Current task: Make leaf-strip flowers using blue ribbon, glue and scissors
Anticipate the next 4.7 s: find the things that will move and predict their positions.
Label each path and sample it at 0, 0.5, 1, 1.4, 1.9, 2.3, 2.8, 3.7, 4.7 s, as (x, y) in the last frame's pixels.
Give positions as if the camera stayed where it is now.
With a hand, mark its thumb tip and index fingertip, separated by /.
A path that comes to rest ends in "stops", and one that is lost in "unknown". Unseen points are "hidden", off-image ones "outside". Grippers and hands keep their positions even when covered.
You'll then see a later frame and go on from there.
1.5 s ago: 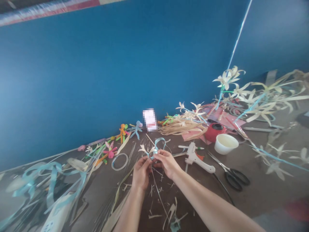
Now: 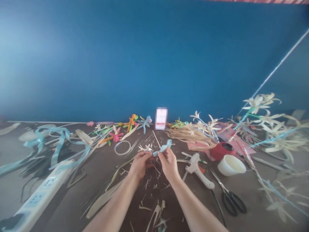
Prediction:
white leaf-strip flower sprig: (148, 150) (148, 150) (150, 151) (151, 151) (151, 151) (150, 150) (150, 151) (154, 146) (149, 148)
light blue ribbon length: (163, 148) (162, 148) (162, 146) (162, 146) (161, 145) (160, 147) (156, 147) stops
right hand: (160, 152)/(161, 154) (155, 156)/(156, 150) (156, 157)/(154, 158) (156, 157)/(155, 157) (156, 155)/(154, 156) (156, 156)/(154, 156) (157, 160)/(154, 161) (156, 156)/(153, 155) (155, 158)/(154, 159)

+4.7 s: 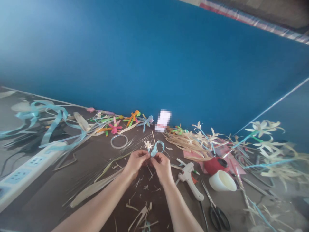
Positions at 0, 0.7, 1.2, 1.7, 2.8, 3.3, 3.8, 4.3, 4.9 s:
white leaf-strip flower sprig: (148, 147) (151, 147) (148, 149) (148, 147) (148, 148) (155, 146) (155, 146) (155, 147) (151, 144)
right hand: (153, 158)/(151, 159) (153, 157)/(152, 160) (153, 157)/(153, 159) (152, 159)/(151, 159) (153, 158)/(155, 155) (155, 157)/(158, 154) (155, 158)/(157, 154) (154, 159)/(156, 155) (169, 148)/(168, 152)

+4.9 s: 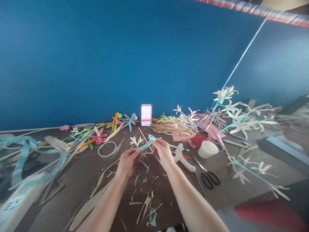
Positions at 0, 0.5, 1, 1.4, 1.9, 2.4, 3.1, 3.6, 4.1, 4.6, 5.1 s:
white hot glue gun: (181, 157) (178, 157) (188, 151) (182, 150) (159, 159) (159, 158) (157, 159) (158, 160) (172, 159) (183, 158) (183, 161)
right hand: (154, 141)/(154, 144) (181, 165)/(183, 155) (188, 156)/(184, 153) (186, 152)/(176, 154) (162, 162)/(158, 169) (161, 162)/(157, 170) (161, 165)/(161, 174) (161, 166)/(160, 173) unknown

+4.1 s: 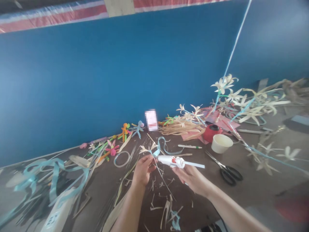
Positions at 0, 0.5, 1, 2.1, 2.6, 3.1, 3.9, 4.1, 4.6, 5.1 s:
white leaf-strip flower sprig: (148, 150) (149, 150) (146, 152) (147, 149) (149, 150) (148, 151) (151, 144) (150, 141) (123, 145) (105, 148)
light blue ribbon length: (159, 145) (158, 146) (155, 150) (154, 149) (154, 148) (154, 150) (153, 148) (155, 147) (145, 145) (138, 143)
white hot glue gun: (185, 158) (196, 156) (196, 159) stops
left hand: (152, 157)/(153, 156) (153, 157)/(154, 156) (151, 157)/(152, 158) (149, 158)/(151, 158) (150, 159)/(152, 158) (151, 160)/(151, 161) (153, 154)/(154, 156) (151, 150)/(152, 152) (127, 153)/(126, 155) (103, 158)/(104, 157)

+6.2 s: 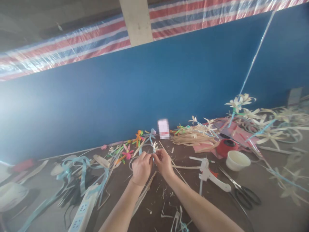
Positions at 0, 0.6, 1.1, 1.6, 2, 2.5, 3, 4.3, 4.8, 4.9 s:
white leaf-strip flower sprig: (154, 148) (156, 150) (155, 148) (147, 145) (147, 146) (142, 143) (140, 146) stops
light blue ribbon length: (143, 150) (142, 149) (144, 149) (147, 152) (149, 156) (144, 156) stops
clump of ribbon and leaf scraps: (181, 223) (181, 223) (181, 223) (181, 223) (181, 223) (181, 223) (181, 223) (158, 183) (153, 184) (153, 184)
left hand: (151, 156)/(151, 159) (152, 158)/(152, 161) (152, 157)/(152, 160) (147, 152)/(147, 151) (148, 152)/(148, 152) (141, 149)/(142, 152) (139, 150)/(139, 153) (160, 189)/(161, 176) (171, 197)/(174, 195) (173, 200)/(177, 198)
right hand: (154, 154)/(155, 153) (158, 155)/(156, 156) (157, 156)/(154, 155) (158, 153)/(155, 151) (152, 156)/(152, 150) (159, 170)/(157, 165) (185, 193)/(181, 192) (199, 179)/(199, 183) (192, 148)/(193, 145) (191, 148)/(192, 144)

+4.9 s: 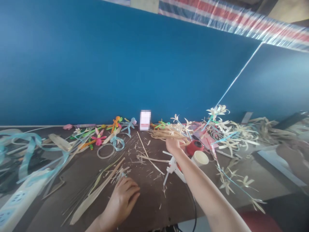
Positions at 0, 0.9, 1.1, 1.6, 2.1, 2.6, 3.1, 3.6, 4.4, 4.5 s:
dried beige leaf strip: hidden (154, 142) (147, 155) (144, 170) (140, 164) (142, 170) (144, 171) (140, 168) (144, 173) (144, 174)
left hand: (137, 192)/(141, 190) (145, 180)/(148, 179) (144, 164)/(146, 160) (143, 164)/(144, 159) (142, 163)/(143, 160) (139, 163)/(141, 161) (144, 170)/(144, 172) (137, 171)/(139, 174) (144, 184)/(139, 191) (145, 185)/(140, 191)
right hand: (166, 144)/(167, 140) (158, 146)/(157, 147) (150, 158)/(149, 159) (149, 171)/(150, 173) (146, 175)/(144, 176) (145, 175)/(146, 177) (146, 174)/(147, 179) (138, 184)/(140, 189) (144, 172)/(146, 178) (145, 171)/(147, 176)

